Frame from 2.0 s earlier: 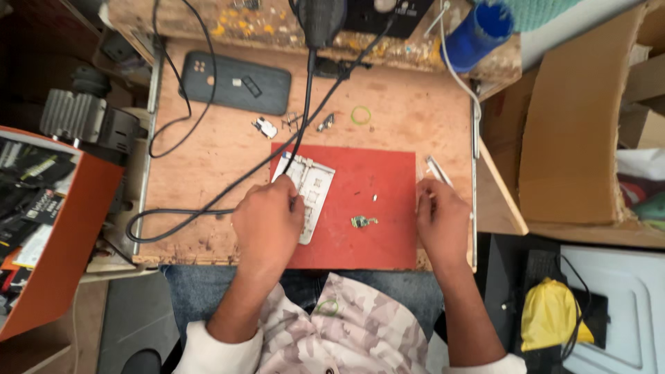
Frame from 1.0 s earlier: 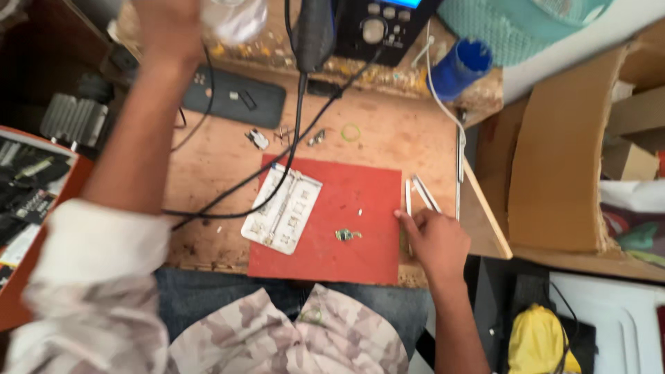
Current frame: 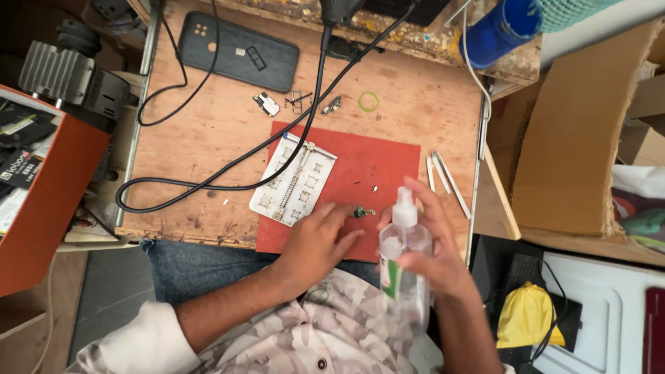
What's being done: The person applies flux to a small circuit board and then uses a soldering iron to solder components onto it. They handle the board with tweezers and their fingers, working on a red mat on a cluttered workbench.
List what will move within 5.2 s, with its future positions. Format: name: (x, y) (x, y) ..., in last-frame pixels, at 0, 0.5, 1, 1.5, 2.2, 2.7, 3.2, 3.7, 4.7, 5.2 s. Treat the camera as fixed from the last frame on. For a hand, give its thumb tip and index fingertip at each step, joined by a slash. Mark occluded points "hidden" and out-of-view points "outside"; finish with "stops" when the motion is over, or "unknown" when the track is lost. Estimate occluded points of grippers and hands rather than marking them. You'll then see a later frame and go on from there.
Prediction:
clear plastic spray bottle: (404, 265) (388, 285) (387, 290) (450, 189) (437, 170) stops
slim metal tweezers: (430, 179) (430, 179) (430, 179) (430, 179) (430, 179) (443, 206) (435, 240) (415, 252) (405, 250) (403, 249)
left hand: (358, 231)/(352, 209) (353, 225)/(353, 206) (353, 225)/(353, 205) (353, 217)/(349, 215) (349, 233)/(355, 219) (365, 235)/(358, 220) (360, 234)/(354, 228) (359, 234)/(360, 224) stops
right hand: (399, 259)/(404, 181) (369, 265)/(386, 218) (370, 273)/(385, 222) (433, 177)/(514, 161) (463, 186)/(472, 182) (445, 217)/(455, 219) (427, 246)/(429, 236) (390, 244)/(392, 239) (382, 239)/(385, 238) (383, 240)/(385, 237)

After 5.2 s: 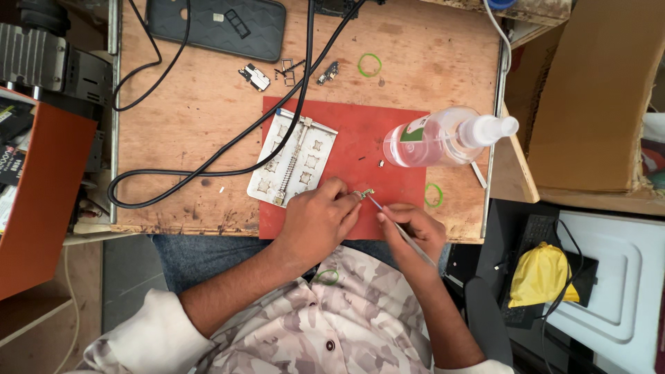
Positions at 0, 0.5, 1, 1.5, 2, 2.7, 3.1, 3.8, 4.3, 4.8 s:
clear plastic spray bottle: (445, 138) (445, 138) (440, 139) outside outside outside outside hidden hidden hidden
small green circuit board: (363, 193) (357, 190) (359, 193) hidden hidden hidden (350, 199) (349, 202) (351, 203) (346, 204)
slim metal tweezers: (403, 232) (459, 199) (431, 159) stops
blue-handled soldering iron: hidden hidden hidden hidden hidden outside (476, 210) (424, 216) (422, 212) (416, 218)
left hand: (358, 210)/(357, 200) (353, 205)/(349, 199) (355, 206)/(347, 200) (354, 212)/(348, 200) (346, 218)/(347, 199) (344, 207)/(349, 193) (351, 219)/(351, 212) (348, 222)/(339, 193) (345, 216)/(338, 203) (343, 217)/(335, 200)
right hand: (384, 217)/(386, 214) (456, 196)/(458, 192) (413, 170)/(459, 118) (228, 81)/(282, 18) unknown

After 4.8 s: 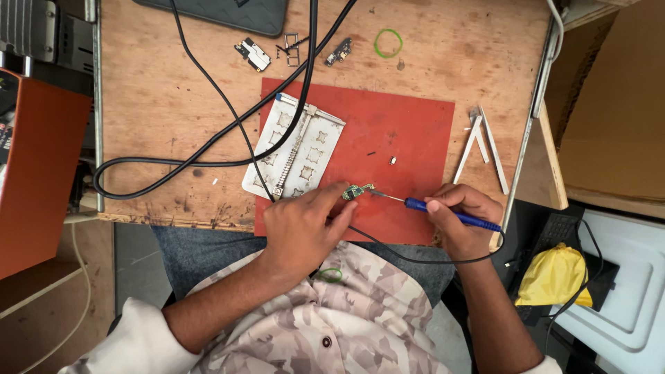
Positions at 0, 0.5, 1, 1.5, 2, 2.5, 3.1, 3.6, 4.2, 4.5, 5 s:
left hand: (353, 205)/(345, 185) (352, 203)/(343, 190) (340, 201)/(327, 202) (357, 207)/(341, 180) (355, 202)/(343, 186) stops
right hand: (431, 203)/(436, 208) (431, 202)/(436, 207) (445, 204)/(449, 212) (436, 206)/(441, 213) (427, 207)/(433, 213) (427, 206)/(433, 213) (428, 206)/(435, 213) (428, 205)/(434, 211) (428, 205)/(434, 211) (429, 204)/(435, 210) (437, 201)/(442, 206)

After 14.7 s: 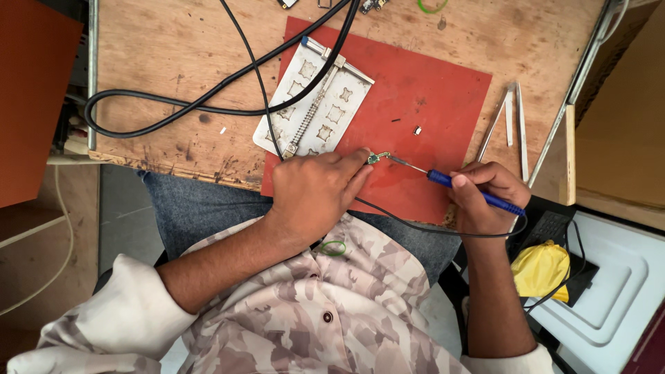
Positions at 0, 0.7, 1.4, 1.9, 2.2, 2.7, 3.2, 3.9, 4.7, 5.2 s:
left hand: (369, 171)/(364, 155) (367, 173)/(366, 158) (368, 169)/(360, 169) (367, 171)/(365, 162) (368, 172)/(364, 162) (367, 174)/(367, 156) stops

